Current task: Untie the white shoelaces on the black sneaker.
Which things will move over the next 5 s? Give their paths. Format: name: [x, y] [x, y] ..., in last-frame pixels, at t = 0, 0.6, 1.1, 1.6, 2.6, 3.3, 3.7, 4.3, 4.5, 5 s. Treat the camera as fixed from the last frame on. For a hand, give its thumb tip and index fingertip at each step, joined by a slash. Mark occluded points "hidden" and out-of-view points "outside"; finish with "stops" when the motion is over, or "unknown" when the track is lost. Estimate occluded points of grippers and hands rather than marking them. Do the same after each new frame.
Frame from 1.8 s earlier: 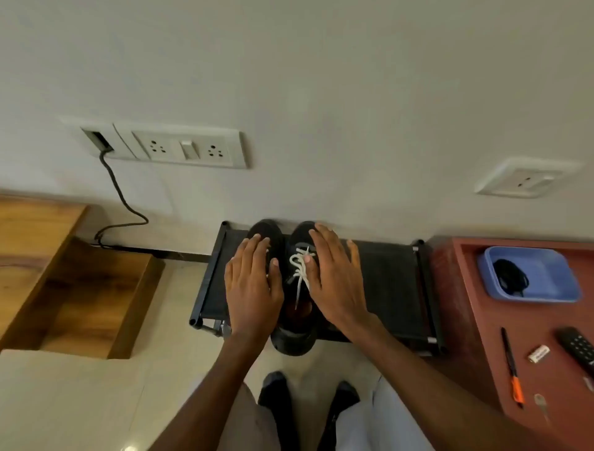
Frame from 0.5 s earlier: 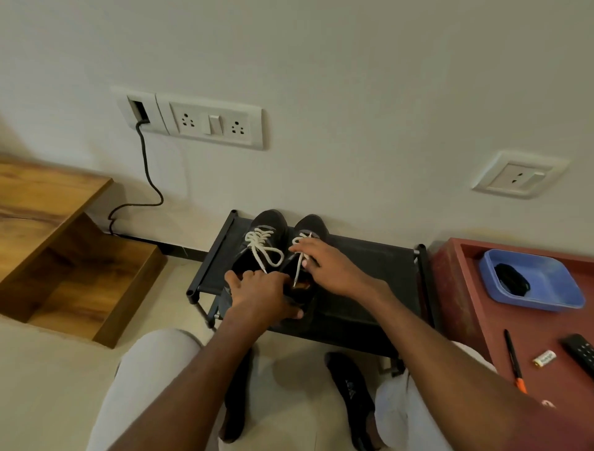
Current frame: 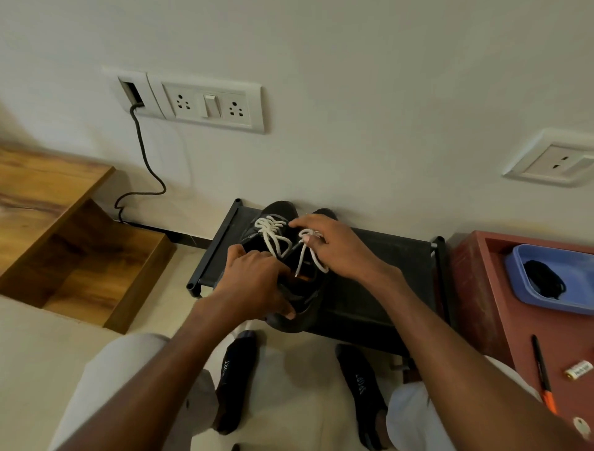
black sneaker with white laces: [265, 240] [331, 231] [323, 236] [321, 231] [332, 261] [327, 260] [334, 261] stops
black sneaker with white laces: [304, 268] [310, 270] [302, 274] [301, 270] [284, 258] [279, 259] [285, 257] [279, 254] [278, 255] [284, 255]
white shoelace: [270, 232] [329, 222] [317, 227] [314, 226] [329, 245] [324, 237] [332, 239] [331, 240] [333, 250] [337, 256]
left hand: [296, 310]/[290, 278] [252, 229]/[282, 227] [248, 232]/[274, 223] [332, 257]/[298, 276] [310, 269]/[288, 261] [301, 257]/[277, 249] [305, 253]/[287, 245] [297, 244]/[279, 232] [304, 205]/[297, 197] [348, 219]/[326, 229]
right hand: [308, 236]/[292, 222] [334, 243]/[334, 211] [329, 260]/[339, 222] [327, 257]/[348, 222] [323, 283]/[351, 284] [313, 261]/[350, 238] [320, 261]/[360, 243] [315, 255]/[357, 243] [335, 236]/[352, 233] [343, 246]/[344, 247]

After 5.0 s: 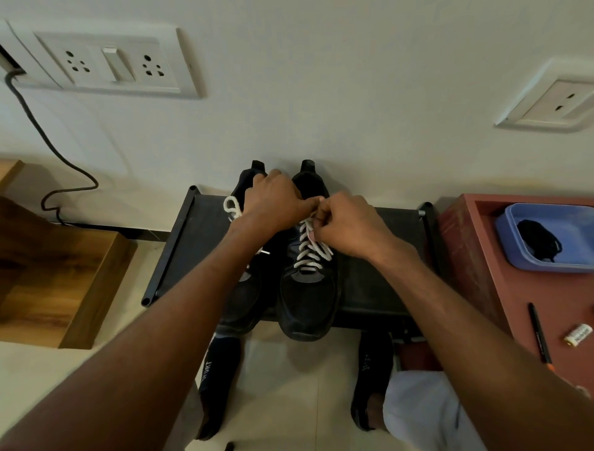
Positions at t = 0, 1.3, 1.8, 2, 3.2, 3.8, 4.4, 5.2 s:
white shoelace: [311, 244] [306, 231] [306, 231] [307, 228] [308, 242] [308, 235] [305, 223] [307, 243]
left hand: [320, 198]/[295, 212] [294, 202]/[285, 206] [289, 200]/[287, 203] [287, 206]/[290, 211] [304, 219]/[307, 215] [307, 210]/[306, 210] [249, 154]/[247, 173] [317, 226]/[311, 219]
right hand: [316, 231]/[317, 232] [304, 230]/[318, 221] [317, 215]/[318, 218] [327, 212]/[322, 215] [321, 217]/[322, 221] [315, 218]/[313, 211] [340, 162]/[345, 157] [309, 263]/[315, 213]

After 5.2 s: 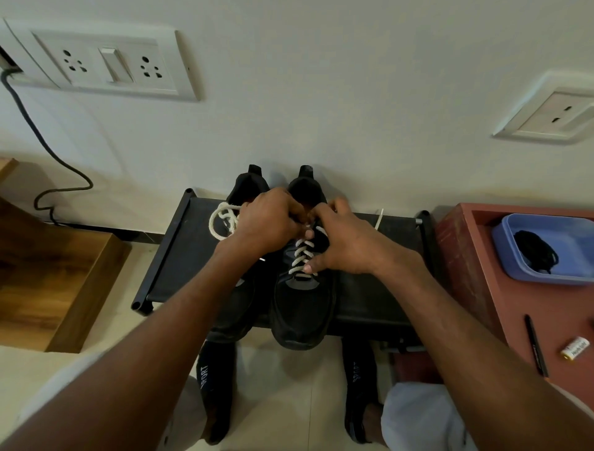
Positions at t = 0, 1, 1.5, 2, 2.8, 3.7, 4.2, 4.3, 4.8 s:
white shoelace: [303, 248] [303, 244] [303, 249] [303, 249] [303, 239] [286, 235] [300, 247] stops
left hand: [313, 232]/[308, 224] [299, 207]/[297, 210] [304, 200]/[304, 207] [308, 211]/[307, 214] [300, 170]/[296, 176] [242, 197]/[234, 202] [282, 233]/[283, 191] [297, 250]/[293, 210] [309, 252]/[292, 213]
right hand: [304, 269]/[312, 219] [305, 271]/[311, 216] [300, 275]/[311, 219] [301, 275]/[311, 219] [304, 274]/[313, 218] [300, 264]/[309, 225] [296, 224]/[297, 226] stops

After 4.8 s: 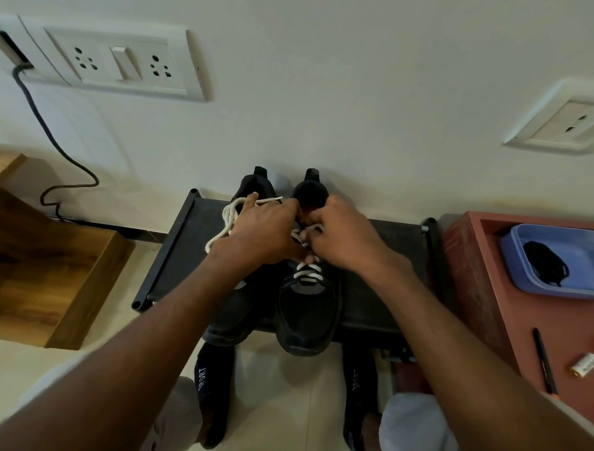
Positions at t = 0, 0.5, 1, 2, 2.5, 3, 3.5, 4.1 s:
white shoelace: [306, 249] [303, 250] [307, 251] [323, 256] [309, 259] [313, 260] [309, 253] [307, 248]
left hand: [313, 256]/[297, 216] [315, 256]/[295, 210] [315, 256]/[293, 205] [327, 247]/[316, 230] [315, 240]/[305, 237] [328, 242]/[315, 240] [317, 224]/[304, 228] [320, 214]/[306, 225]
right hand: [302, 231]/[304, 231] [304, 228]/[303, 224] [311, 217]/[302, 219] [340, 232]/[337, 207] [311, 283]/[317, 232] [315, 282]/[322, 230] stops

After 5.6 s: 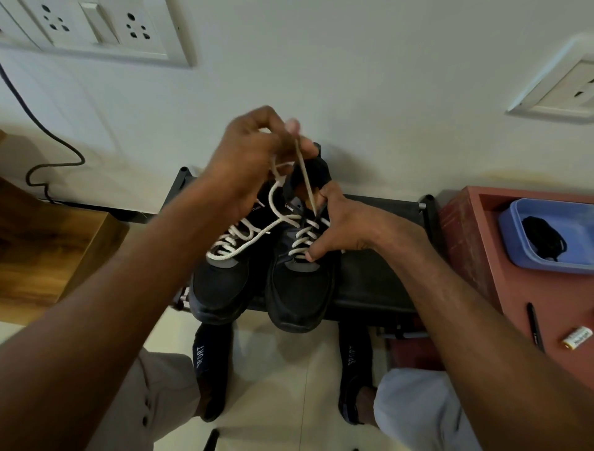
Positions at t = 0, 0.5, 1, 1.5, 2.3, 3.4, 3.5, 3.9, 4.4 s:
white shoelace: [299, 221] [300, 232] [295, 225] [290, 228] [287, 231] [288, 230] [288, 230] [293, 233] [299, 233]
left hand: [295, 128]/[288, 142] [300, 209]/[286, 206] [289, 164]/[287, 173] [273, 196]/[277, 182] [294, 176]/[288, 181] [291, 198]/[297, 188] [290, 202]/[287, 197] [291, 211]/[286, 188] [297, 250]/[294, 206]
right hand: [309, 258]/[317, 209] [304, 259]/[312, 205] [300, 260]/[305, 201] [301, 255]/[304, 208] [318, 226]/[304, 209] [310, 220]/[308, 214] [306, 214]/[308, 214] [296, 215]/[302, 216] [306, 215]/[304, 218]

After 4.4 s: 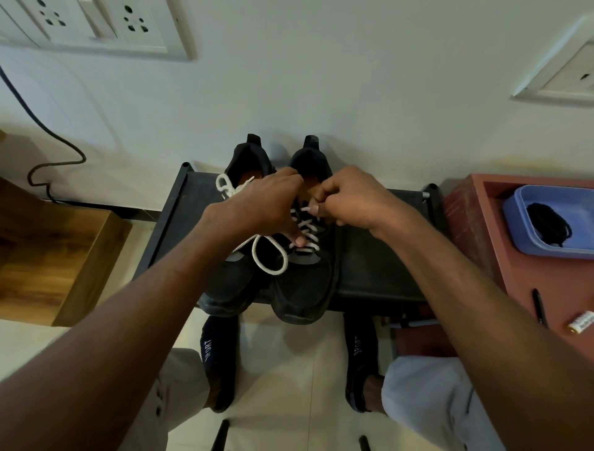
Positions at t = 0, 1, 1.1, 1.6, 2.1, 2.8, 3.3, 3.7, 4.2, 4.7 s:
black sneaker with white laces: [305, 234] [308, 234] [307, 233] [306, 234] [316, 233] stops
white shoelace: [304, 226] [307, 229] [307, 226] [308, 225] [313, 231] [326, 211] [320, 219] [336, 232] [315, 236] [316, 229]
left hand: [303, 243]/[298, 199] [305, 247]/[296, 190] [305, 246]/[295, 189] [307, 240]/[293, 191] [316, 239]/[298, 194] [314, 239]/[298, 190] [315, 238]/[297, 192] [322, 233]/[315, 199] [319, 220]/[315, 219] [320, 194]/[310, 194]
right hand: [311, 208]/[309, 211] [306, 207]/[307, 207] [314, 202]/[312, 207] [317, 199]/[313, 201] [312, 200]/[311, 199] [357, 147]/[353, 148] [343, 161]/[339, 160] [346, 218]/[341, 186] [328, 256]/[325, 204] [332, 248]/[328, 203]

